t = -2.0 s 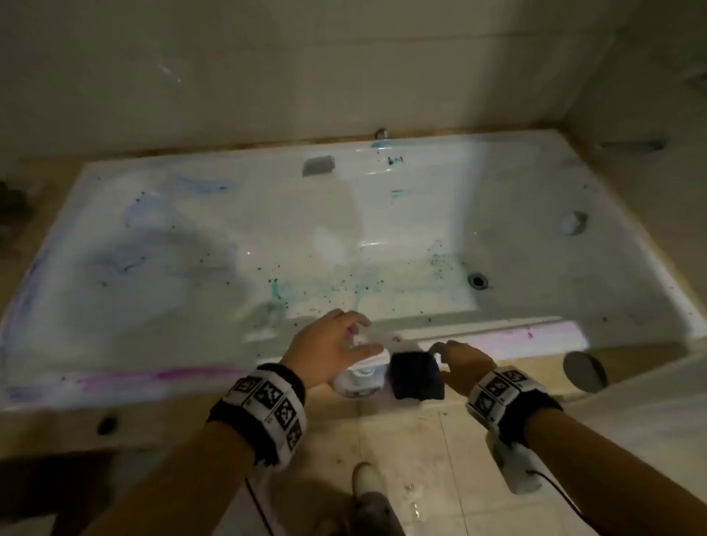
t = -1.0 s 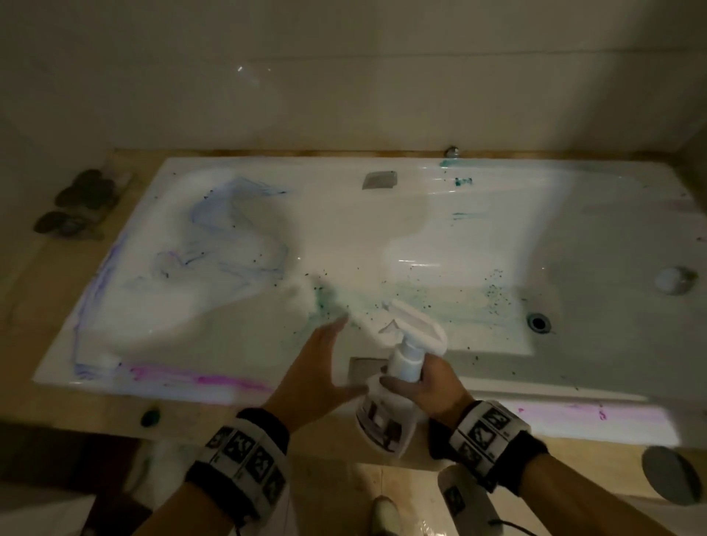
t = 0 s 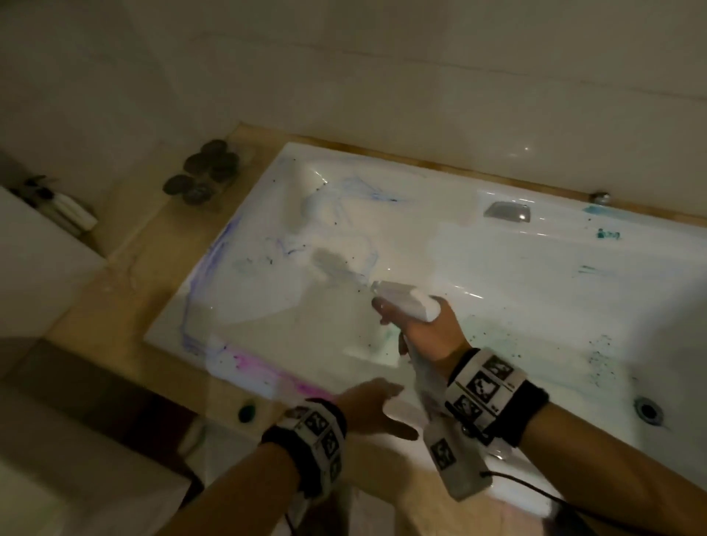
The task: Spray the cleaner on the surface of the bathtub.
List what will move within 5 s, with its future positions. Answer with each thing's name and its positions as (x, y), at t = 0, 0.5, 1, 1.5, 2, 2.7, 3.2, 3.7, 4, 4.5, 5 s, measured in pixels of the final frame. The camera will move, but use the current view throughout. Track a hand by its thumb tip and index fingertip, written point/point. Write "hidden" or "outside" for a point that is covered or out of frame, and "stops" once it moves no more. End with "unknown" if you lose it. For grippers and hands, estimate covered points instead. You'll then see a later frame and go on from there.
white spray bottle: (423, 362) (272, 303) (208, 287) (202, 277) (224, 269) (247, 254) (268, 242) (283, 223) (282, 219) (296, 216) (315, 201)
left hand: (415, 428)/(407, 380) (229, 321)/(233, 320) (186, 324)/(187, 318) (175, 320)/(177, 309) (192, 322)/(184, 300) (188, 321)/(185, 303) (187, 319)/(185, 300) (213, 278)/(200, 255) (235, 299)/(234, 269) (250, 285)/(239, 256) (248, 286)/(238, 259)
right hand: (376, 297)/(378, 295) (230, 281)/(247, 285) (172, 276)/(197, 278) (171, 271)/(190, 278) (186, 263)/(203, 258) (209, 245)/(226, 244) (234, 230)/(249, 232) (249, 212)/(264, 213) (250, 209)/(263, 208) (262, 197)/(274, 199) (283, 173)/(295, 178)

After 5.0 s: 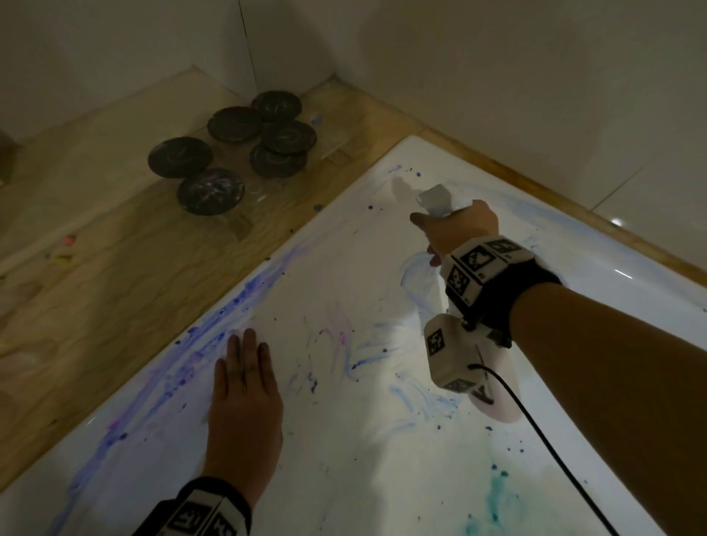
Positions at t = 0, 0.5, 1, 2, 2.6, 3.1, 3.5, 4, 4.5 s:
white spray bottle: (458, 293) (519, 290) (558, 315) (567, 356) (519, 366) (484, 396) (422, 455) outside outside
left hand: (251, 446)/(248, 368) (250, 445)/(250, 366) (253, 448)/(251, 369) (249, 451)/(252, 366) (253, 435)/(255, 364) (239, 466)/(249, 382) (242, 461)/(238, 394) outside/(160, 490) outside
right hand: (409, 210)/(427, 223) (482, 195)/(502, 205) (529, 224)/(551, 229) (529, 256)/(546, 270) (481, 281)/(495, 293) (432, 316)/(447, 326) (357, 384)/(377, 393) (283, 473)/(309, 468) outside

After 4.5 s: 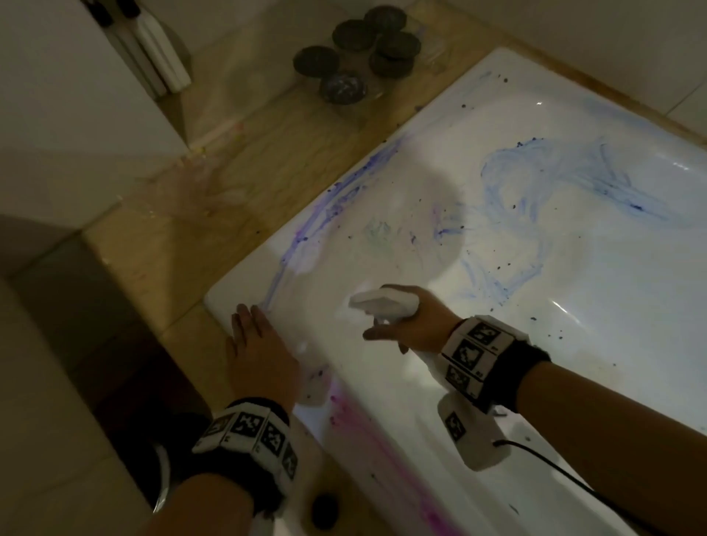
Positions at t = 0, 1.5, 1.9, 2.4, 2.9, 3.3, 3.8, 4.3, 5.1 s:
white spray bottle: (422, 345) (546, 530) outside outside outside outside outside outside (625, 389)
left hand: (287, 341)/(251, 302) (316, 421)/(315, 365) (377, 488)/(395, 424) outside outside outside outside outside (683, 403)/(667, 361)
right hand: (358, 331)/(358, 304) (469, 506)/(476, 487) outside outside outside outside outside outside outside

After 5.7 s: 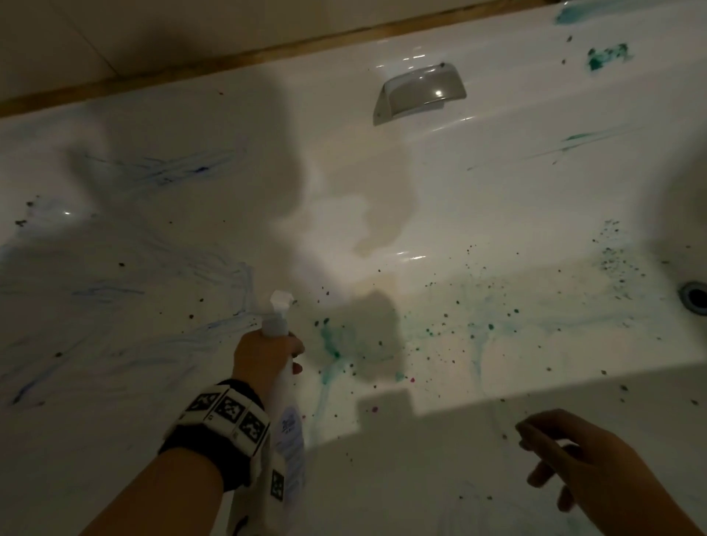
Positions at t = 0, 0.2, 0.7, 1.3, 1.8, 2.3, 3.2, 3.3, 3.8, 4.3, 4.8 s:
white spray bottle: (283, 398) (284, 408) (274, 440) outside outside (331, 520) (527, 443) (518, 427) (554, 405) (589, 411) (620, 438)
left hand: (301, 347)/(297, 345) (305, 355)/(301, 351) (303, 401)/(294, 399) (270, 477)/(262, 473) (271, 524)/(258, 534) (365, 443)/(355, 441) (502, 328)/(477, 332) (497, 321)/(484, 335) (545, 334)/(516, 328) (571, 324)/(550, 338) (613, 342)/(564, 341)
right hand: (516, 430)/(513, 436) (499, 432)/(498, 437) (480, 427)/(480, 431) outside outside (633, 503)/(640, 490) outside/(494, 403) outside/(493, 389) (573, 478)/(533, 374) (619, 485)/(564, 384) (578, 429)/(560, 341)

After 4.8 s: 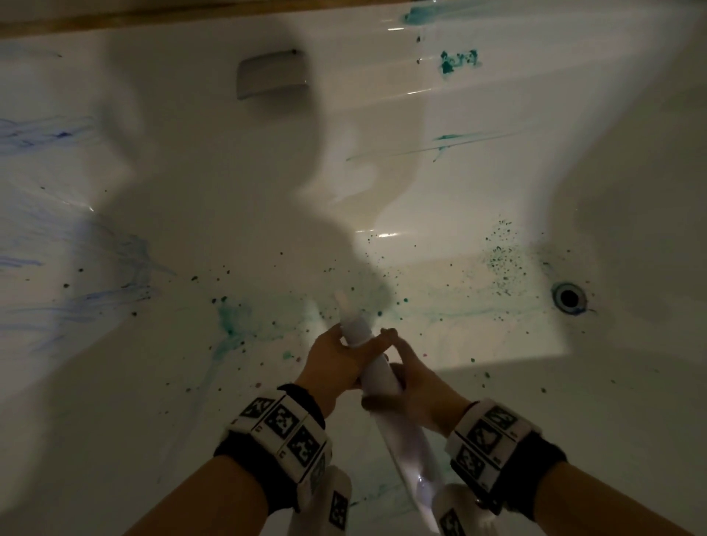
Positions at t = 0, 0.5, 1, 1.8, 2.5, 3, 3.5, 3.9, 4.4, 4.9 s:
white spray bottle: (390, 413) (396, 397) (331, 358) (325, 358) (386, 452) (416, 442) (507, 432) (542, 417) (453, 416) (414, 417)
left hand: (393, 329)/(372, 327) (320, 342)/(305, 330) (226, 373)/(234, 370) (211, 394)/(217, 395) (202, 414)/(210, 415) (208, 421)/(216, 421) (237, 413)/(245, 412) (248, 413)/(257, 411) (241, 410)/(248, 407) (233, 417)/(240, 416)
right hand: (357, 404)/(376, 327) (331, 372)/(338, 319) (297, 373)/(265, 317) (287, 356)/(266, 342) (358, 510)/(374, 489) (408, 484)/(426, 468) (502, 459)/(518, 451) (523, 448)/(536, 432) (437, 450)/(444, 430) (399, 451)/(410, 432)

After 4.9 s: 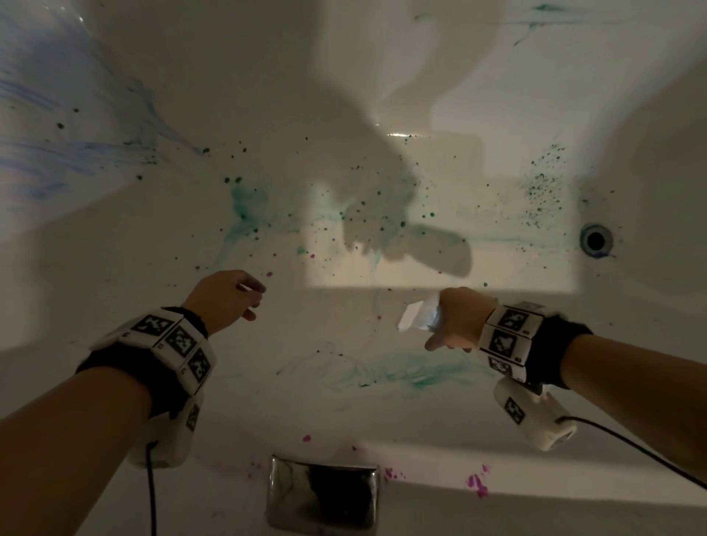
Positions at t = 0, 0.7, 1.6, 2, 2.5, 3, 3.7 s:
white spray bottle: (444, 318) (455, 254) (496, 207) (543, 216) (663, 214) outside outside
left hand: (258, 292)/(264, 293) (263, 289)/(269, 288) (262, 290)/(267, 289) (268, 292)/(273, 291) (260, 261)/(266, 257) (410, 243)/(416, 237) (396, 224)/(402, 220)
right hand: (424, 346)/(439, 331) (404, 235)/(422, 225) (437, 141)/(460, 125) (484, 138)/(518, 121) (626, 81)/(654, 79) outside outside

